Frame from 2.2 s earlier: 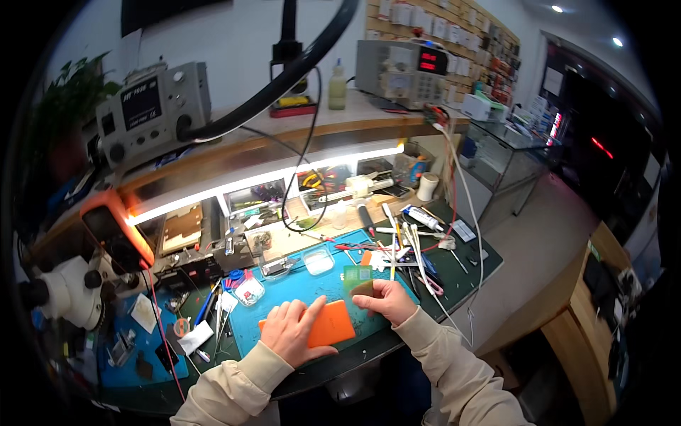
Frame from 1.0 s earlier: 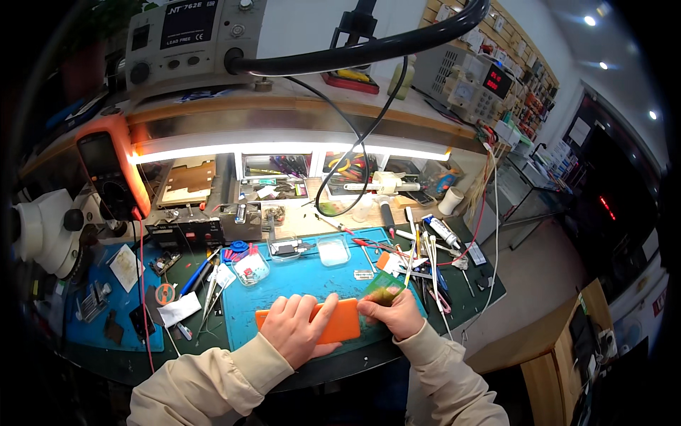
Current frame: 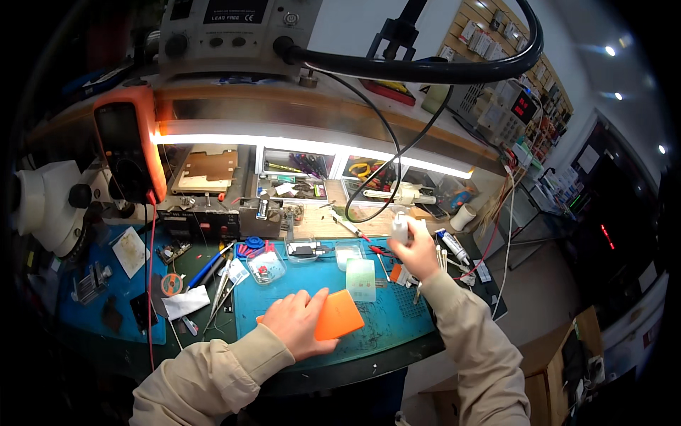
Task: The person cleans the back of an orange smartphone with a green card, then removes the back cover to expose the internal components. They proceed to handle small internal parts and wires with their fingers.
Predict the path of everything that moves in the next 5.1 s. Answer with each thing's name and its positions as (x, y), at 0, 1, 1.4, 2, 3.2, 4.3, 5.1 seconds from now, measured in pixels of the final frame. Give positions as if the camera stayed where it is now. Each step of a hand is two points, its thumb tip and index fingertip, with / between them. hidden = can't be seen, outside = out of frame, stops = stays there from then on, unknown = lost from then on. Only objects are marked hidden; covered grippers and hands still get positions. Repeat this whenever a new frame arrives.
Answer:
green translucent plastic card: (361, 280) (361, 280) (361, 280) (361, 280) (361, 280) (388, 294) (364, 292)
small clear dropper bottle: (400, 229) (386, 303) (385, 301) (384, 300) (388, 216) stops
left hand: (334, 343)/(324, 294) (332, 350)/(333, 299) (335, 349)/(334, 298) (334, 349)/(334, 299) (342, 346)/(335, 297) (347, 355)/(344, 306) (348, 356)/(347, 310)
right hand: (390, 240)/(397, 219) (402, 314)/(395, 290) (403, 309)/(391, 290) (408, 308)/(390, 291) (376, 228)/(396, 206) (370, 310)/(367, 310) (365, 314)/(365, 309)

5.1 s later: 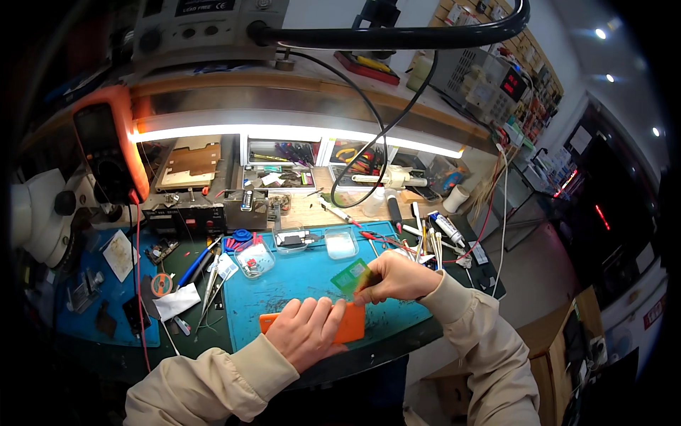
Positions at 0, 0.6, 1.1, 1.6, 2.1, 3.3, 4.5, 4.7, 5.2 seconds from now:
orange smartphone: (316, 324) (321, 302) (283, 280) (297, 294) (298, 292) (300, 294) (294, 296) (285, 288) (290, 295)
green translucent plastic card: (354, 281) (385, 274) (358, 307) (358, 307) (358, 307) (358, 307) (359, 323) (364, 309) (364, 310)
small clear dropper bottle: (376, 200) (376, 200) (376, 200) (384, 255) (363, 304) (380, 202) stops
left hand: (344, 349)/(339, 301) (323, 314)/(304, 255) (282, 261)/(289, 255) (291, 275)/(298, 266) (293, 276)/(298, 264) (302, 277)/(298, 260) (293, 268)/(263, 240) (281, 262)/(246, 237) (290, 269)/(258, 238)
right hand: (358, 303)/(359, 299) (364, 314)/(352, 298) (366, 220)/(393, 197) (382, 265)/(382, 235) (384, 305)/(364, 292) (362, 209)/(384, 183) (336, 339)/(332, 339) (334, 326)/(331, 325) (330, 328)/(326, 330)

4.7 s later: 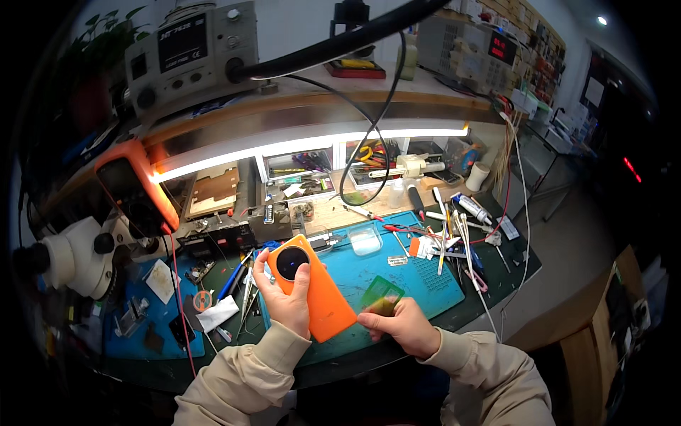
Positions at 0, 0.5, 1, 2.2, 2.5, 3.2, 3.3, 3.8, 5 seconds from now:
orange smartphone: (313, 290) (318, 296) (328, 304) (334, 316) (332, 313) (317, 322) (318, 321) (328, 317) (347, 340)
green translucent plastic card: (380, 299) (379, 301) (378, 315) (382, 311) (387, 298) (371, 315) (374, 313) (380, 305) (393, 328)
left hand: (305, 266)/(271, 248) (314, 272)/(283, 248) (332, 283)/(305, 247) (340, 292)/(317, 260) (333, 287)/(310, 263) (308, 275)/(314, 260) (310, 273)/(314, 258) (322, 285)/(303, 263) (351, 304)/(348, 285)
right hand: (362, 319)/(361, 319) (358, 322)/(357, 325) (355, 336)/(355, 336) (356, 329)/(355, 331) (360, 313)/(355, 317) (341, 337)/(351, 332) (341, 337)/(352, 332) (354, 320)/(351, 322) (376, 310)/(366, 285)

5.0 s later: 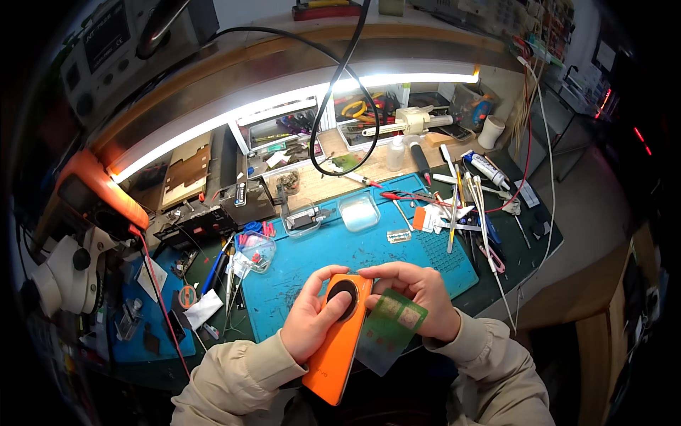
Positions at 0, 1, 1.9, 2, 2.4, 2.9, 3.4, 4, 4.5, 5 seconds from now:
orange smartphone: (339, 337) (354, 297) (356, 296) (358, 297) (339, 300) (336, 305) (326, 302) (324, 310) stops
green translucent plastic card: (389, 330) (369, 262) (369, 262) (369, 262) (369, 262) (365, 275) (365, 276) (370, 278) (372, 281) (368, 276)
small clear dropper bottle: (396, 154) (407, 183) (406, 243) (421, 200) (405, 152) (391, 152) stops
left hand: (344, 294)/(342, 268) (327, 273)/(322, 264) (329, 273)/(327, 257) (328, 270)/(324, 254) (321, 263)/(319, 249) (322, 265)/(308, 249) (323, 269)/(294, 250) (333, 281)/(305, 253) (332, 282)/(313, 252) (318, 273)/(295, 253)
right hand: (370, 304)/(360, 272) (402, 199)/(395, 165) (418, 247)/(405, 220) (415, 217)/(416, 185) (391, 159)/(408, 138) (382, 263)/(377, 272) (353, 297)/(351, 298) (351, 301)/(352, 304) (349, 298)/(350, 302) (343, 297)/(344, 300)

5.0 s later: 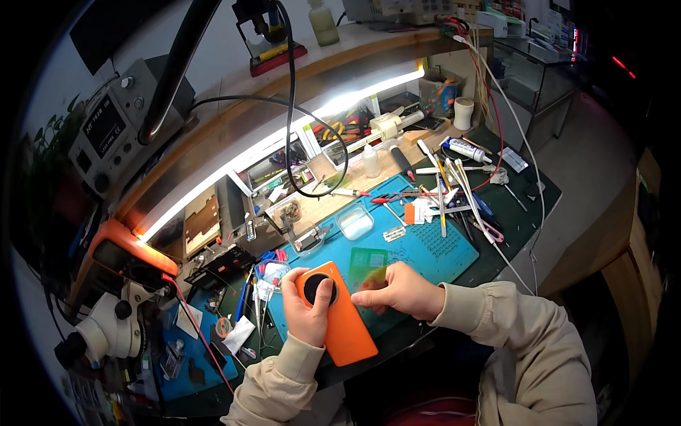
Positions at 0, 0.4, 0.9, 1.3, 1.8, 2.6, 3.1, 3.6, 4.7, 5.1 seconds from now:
orange smartphone: (339, 315) (344, 317) (347, 323) (336, 321) (352, 320) (354, 327) (361, 311) (371, 308) (364, 303) (359, 306)
green translucent plastic card: (368, 274) (371, 269) (373, 271) (371, 269) (375, 262) (374, 260) (349, 238) stops
small clear dropper bottle: (371, 162) (371, 162) (371, 162) (371, 162) (371, 162) (371, 162) (373, 156) (371, 249) (381, 155) (371, 163)
left hand: (329, 282)/(307, 270) (335, 285)/(314, 271) (344, 292)/(330, 272) (340, 289)/(330, 269) (341, 289)/(323, 270) (346, 296)/(336, 276) (332, 283)/(330, 267) (342, 283)/(335, 268) (335, 276)/(329, 266) (334, 277)/(328, 265)
right hand: (354, 298)/(358, 301) (356, 293)/(358, 295) (358, 295)/(361, 298) (356, 296)/(361, 299) (356, 286)/(358, 289) (360, 284)/(361, 289) (366, 167)/(376, 143) (396, 249)/(374, 233) (378, 165)/(386, 145) (382, 165)/(391, 138)

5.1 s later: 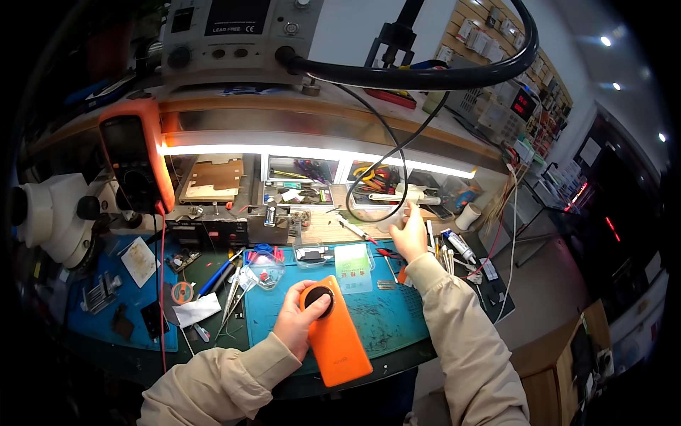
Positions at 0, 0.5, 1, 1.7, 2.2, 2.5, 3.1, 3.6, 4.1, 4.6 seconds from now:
orange smartphone: (335, 332) (322, 343) (324, 342) (320, 347) (318, 346) (309, 344) (321, 342) (315, 347) (313, 353) (309, 352)
green translucent plastic card: (353, 267) (372, 291) (368, 290) (366, 290) (365, 288) (367, 293) (370, 292) (366, 295) (353, 289) (343, 292)
left hand: (327, 297)/(318, 284) (335, 312)/(325, 291) (331, 317)/(320, 293) (331, 322)/(323, 298) (329, 321)/(322, 297) (325, 318)/(322, 296) (327, 314)/(316, 291) (327, 324)/(322, 300) (336, 336)/(330, 304) (336, 336)/(318, 279)
right hand: (390, 224)/(408, 206) (353, 315)/(351, 317) (347, 310)/(344, 314) (346, 309)/(344, 314) (344, 307)/(341, 313) (347, 308)/(342, 313) (343, 302)/(339, 307) (344, 307)/(339, 311) (346, 321)/(354, 320) (347, 325)/(355, 319)

